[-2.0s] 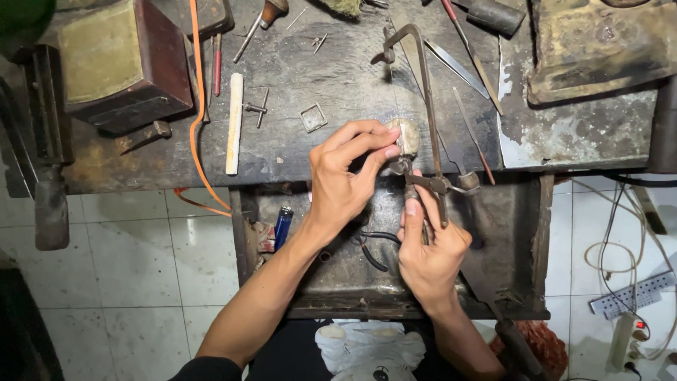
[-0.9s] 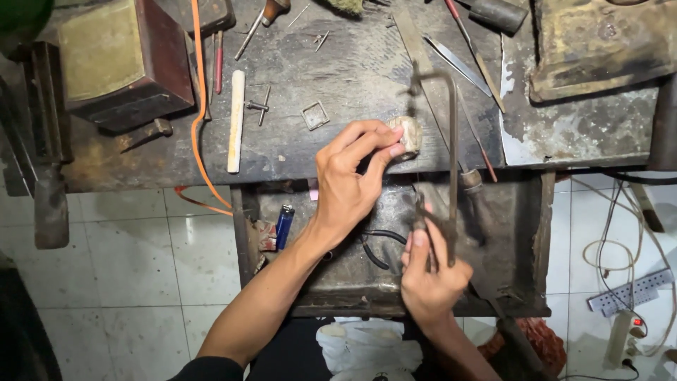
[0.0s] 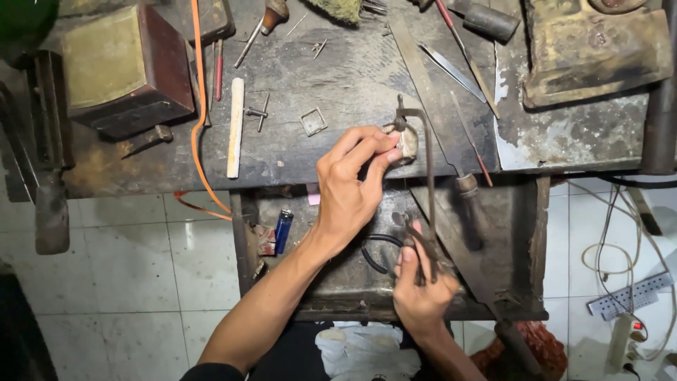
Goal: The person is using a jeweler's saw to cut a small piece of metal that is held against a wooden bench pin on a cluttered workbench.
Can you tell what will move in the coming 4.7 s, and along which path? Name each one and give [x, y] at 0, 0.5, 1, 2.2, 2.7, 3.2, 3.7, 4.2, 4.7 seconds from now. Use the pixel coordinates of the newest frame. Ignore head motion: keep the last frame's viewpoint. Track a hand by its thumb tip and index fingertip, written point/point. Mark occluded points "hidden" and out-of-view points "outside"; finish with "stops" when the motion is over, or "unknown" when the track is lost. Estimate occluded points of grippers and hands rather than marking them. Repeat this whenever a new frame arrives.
jeweler's saw: [431, 190] [433, 135] [426, 127] [424, 127] [450, 158] [423, 130] [435, 181] [427, 135] [428, 154]
right hand: [405, 246]/[409, 230] [418, 207]/[417, 192] [416, 205]/[415, 188] [424, 202]/[420, 182] [433, 236]/[439, 220] [423, 206]/[425, 183] [429, 237]/[428, 218] [426, 208]/[423, 190] [425, 217]/[422, 198]

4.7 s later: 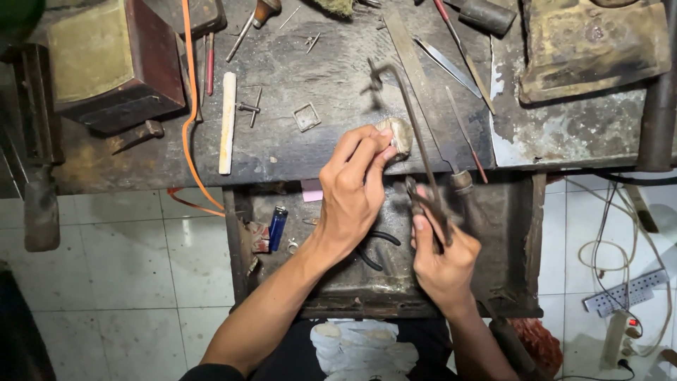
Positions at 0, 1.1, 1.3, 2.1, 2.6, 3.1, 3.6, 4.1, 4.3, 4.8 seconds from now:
jeweler's saw: [422, 150] [483, 108] [495, 112] [493, 117] [511, 122] [518, 120] [508, 117] [505, 115] [507, 114] [516, 109]
small silver ring: [392, 142] [382, 186] [384, 187] [383, 192] [386, 191] [388, 190] [385, 186] [387, 188] [389, 188] [367, 166]
left hand: [393, 146]/[391, 147] [371, 191]/[368, 180] [373, 195]/[370, 183] [379, 202]/[375, 190] [377, 202]/[373, 190] [375, 200]/[371, 184] [377, 200]/[368, 175] [376, 201]/[366, 171] [374, 202]/[366, 170] [350, 174]/[352, 166]
right hand: [419, 213]/[416, 195] [382, 185]/[402, 158] [385, 187]/[407, 163] [385, 189]/[411, 162] [390, 194]/[421, 161] [391, 192]/[423, 159] [391, 193]/[418, 162] [391, 194]/[418, 162] [390, 192]/[419, 162] [397, 189]/[422, 163]

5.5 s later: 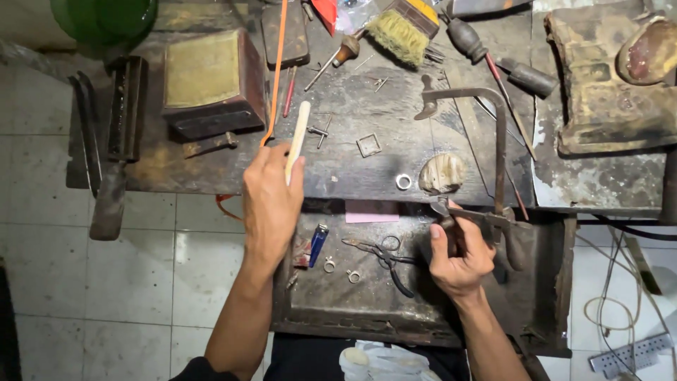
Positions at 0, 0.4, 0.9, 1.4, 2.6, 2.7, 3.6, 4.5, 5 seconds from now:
jeweler's saw: [500, 169] [422, 205] [458, 206] [541, 186] [483, 176] [481, 176] [475, 189] [475, 199] [476, 163]
small silver ring: [403, 182] [403, 182] [403, 182] [420, 184] [444, 181] stops
white wax stick: [297, 142] [392, 214] [292, 147] [276, 146] stops
left hand: [303, 160]/[289, 148] [377, 239]/[383, 230] [298, 167]/[289, 153] [428, 191]/[428, 176] [455, 181]/[455, 173] [449, 182]/[455, 168] [455, 179]/[450, 177] [454, 178]/[452, 173] [457, 179]/[454, 172]
right hand: [435, 224]/[449, 210] [405, 262]/[414, 242] [425, 261]/[439, 246] [463, 261]/[502, 226] [450, 241]/[451, 224] [452, 238]/[452, 222] [450, 253]/[455, 234] [460, 262]/[457, 244] [456, 234]/[458, 215]

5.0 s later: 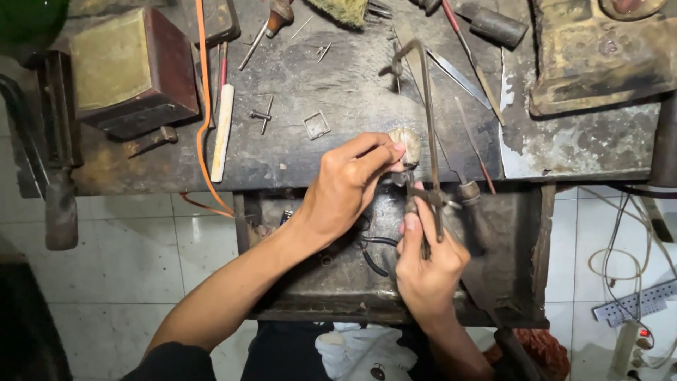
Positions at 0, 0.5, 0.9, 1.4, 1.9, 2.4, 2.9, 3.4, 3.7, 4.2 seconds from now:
jeweler's saw: [432, 138] [431, 189] [433, 191] [434, 166] [432, 167] [449, 166] [437, 155] [434, 152] [432, 150] [434, 171]
right hand: [413, 218]/[415, 197] [419, 259]/[420, 235] [416, 260]/[418, 235] [411, 237]/[415, 215] [408, 236]/[414, 210] [424, 238]/[426, 213] [418, 229]/[422, 203] [415, 225]/[419, 201] [415, 224]/[419, 202] [418, 238]/[419, 217]

